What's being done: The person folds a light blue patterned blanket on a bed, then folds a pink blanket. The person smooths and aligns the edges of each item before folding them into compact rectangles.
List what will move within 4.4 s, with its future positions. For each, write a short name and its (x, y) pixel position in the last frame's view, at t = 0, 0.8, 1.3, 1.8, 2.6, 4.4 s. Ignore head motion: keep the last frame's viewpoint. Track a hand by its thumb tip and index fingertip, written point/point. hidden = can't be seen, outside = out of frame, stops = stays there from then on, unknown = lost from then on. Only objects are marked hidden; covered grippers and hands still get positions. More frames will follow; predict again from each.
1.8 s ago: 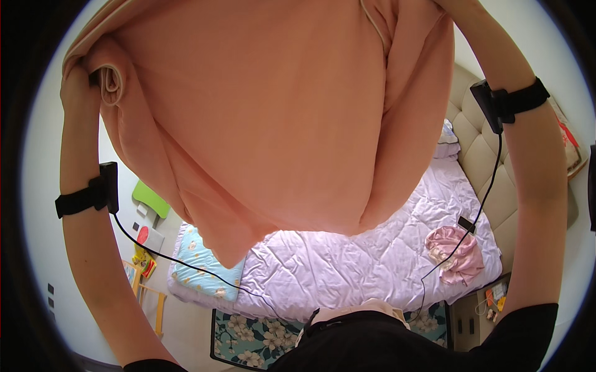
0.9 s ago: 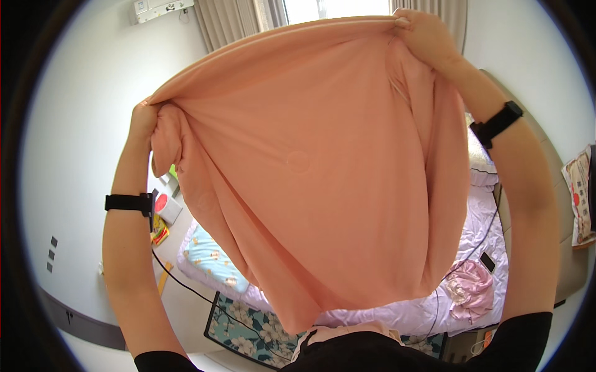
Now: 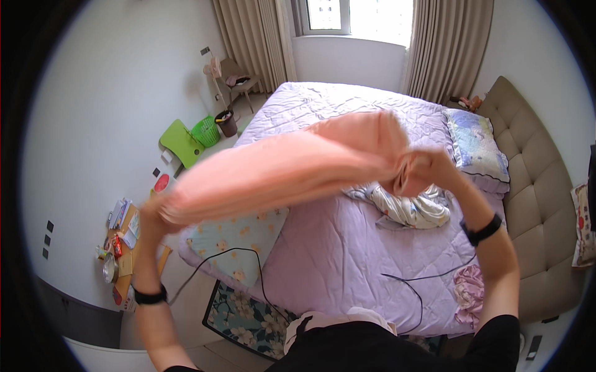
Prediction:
pink blanket: (284, 169) (323, 263) (331, 263) (337, 254) (323, 216) (358, 226)
left hand: (175, 204)/(178, 195) (250, 320)/(256, 315) (244, 319)/(248, 315) (252, 264)/(256, 258) (367, 221)/(372, 215) (363, 150)/(363, 151)
right hand: (415, 166)/(409, 155) (426, 272)/(427, 269) (434, 289)/(437, 277) (425, 279)/(428, 273) (369, 219)/(374, 217) (411, 299)/(411, 295)

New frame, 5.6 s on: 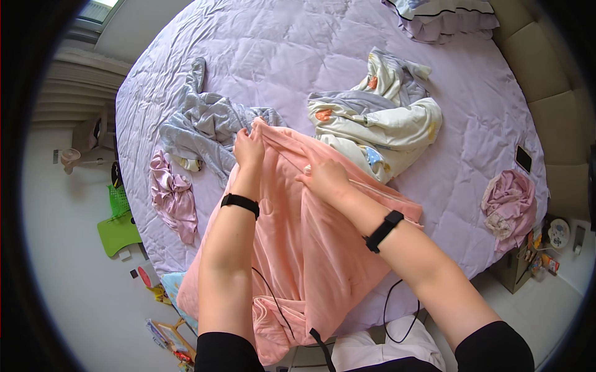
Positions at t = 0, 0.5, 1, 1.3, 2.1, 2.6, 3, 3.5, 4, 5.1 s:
pink blanket: (293, 237) (292, 230) (310, 218) (308, 216) (310, 212) (311, 230) (324, 235) (359, 244) (376, 252) (308, 267)
left hand: (260, 125)/(245, 131) (246, 125)/(248, 125) (271, 93)/(265, 81) (281, 116)/(275, 113) (283, 90)/(281, 92) (333, 176)/(330, 153) (382, 248)/(387, 219) (401, 224)/(412, 209) (442, 288)/(447, 267) (314, 311)/(313, 305)
right hand: (301, 180)/(306, 148) (299, 173)/(304, 165) (328, 150)/(330, 150) (323, 151)/(330, 153) (329, 143)/(331, 148) (343, 170)/(348, 164) (438, 285)/(437, 277) (463, 277)/(466, 273) (466, 268)/(468, 264) (461, 244)/(461, 233)

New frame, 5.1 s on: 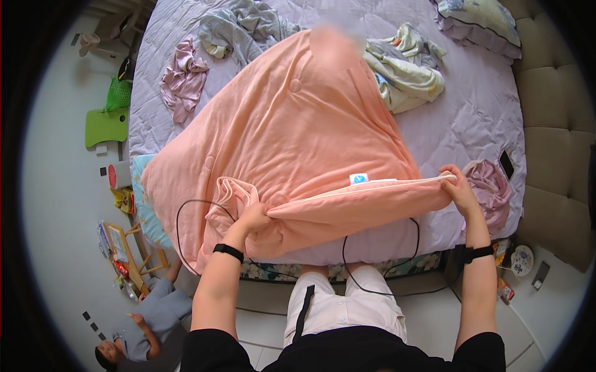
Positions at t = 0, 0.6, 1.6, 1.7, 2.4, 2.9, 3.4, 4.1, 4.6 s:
pink blanket: (289, 158) (256, 127) (277, 114) (277, 113) (281, 113) (293, 109) (303, 102) (296, 108) (295, 106)
left hand: (273, 221)/(274, 216) (198, 152)/(198, 149) (293, 70)/(286, 55) (291, 68)/(284, 54) (316, 91)/(309, 73) (344, 108)/(334, 93) (356, 137)/(359, 131) (316, 114)/(318, 118) (317, 113)/(317, 118)
right hand: (438, 180)/(438, 172) (345, 42)/(344, 33) (300, 62)/(297, 45) (303, 58)/(301, 41) (345, 117)/(340, 93) (381, 133)/(389, 125) (376, 139)/(376, 128) (380, 143)/(379, 139) (363, 143)/(371, 133)

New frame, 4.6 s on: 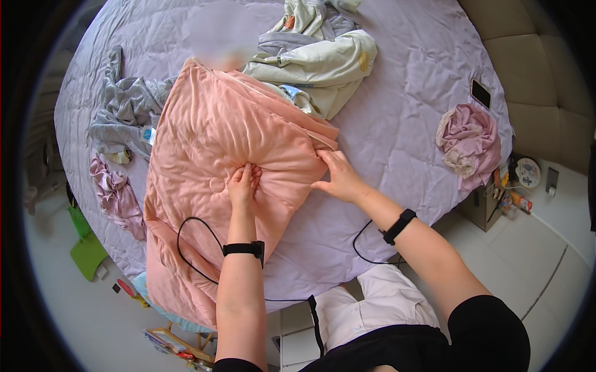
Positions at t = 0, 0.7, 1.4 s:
pink blanket: (222, 177) (226, 179) (221, 194)
left hand: (249, 162)/(253, 165) (253, 163)/(259, 165) (271, 183)/(250, 163)
right hand: (314, 176)/(317, 158) (343, 156)/(345, 147) (313, 153)/(297, 130)

